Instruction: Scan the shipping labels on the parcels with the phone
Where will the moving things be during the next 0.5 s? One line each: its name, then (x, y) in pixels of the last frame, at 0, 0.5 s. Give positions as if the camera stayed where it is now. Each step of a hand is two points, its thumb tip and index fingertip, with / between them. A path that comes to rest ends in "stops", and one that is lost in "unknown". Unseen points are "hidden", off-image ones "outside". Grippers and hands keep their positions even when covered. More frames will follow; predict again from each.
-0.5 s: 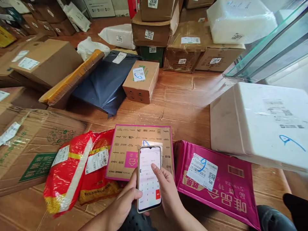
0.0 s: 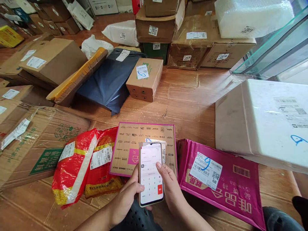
left hand: (143, 185)/(146, 160) (136, 178)/(140, 153)
right hand: (156, 162)/(151, 168) (157, 185)/(150, 154)

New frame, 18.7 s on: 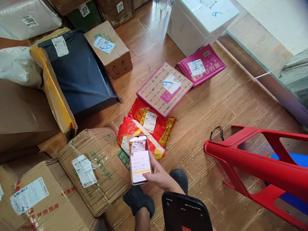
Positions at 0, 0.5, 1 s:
smartphone in a light-colored case: (140, 160) (142, 155) (144, 154)
right hand: (142, 177)/(141, 147) (144, 171)/(144, 143) (146, 169)/(146, 142)

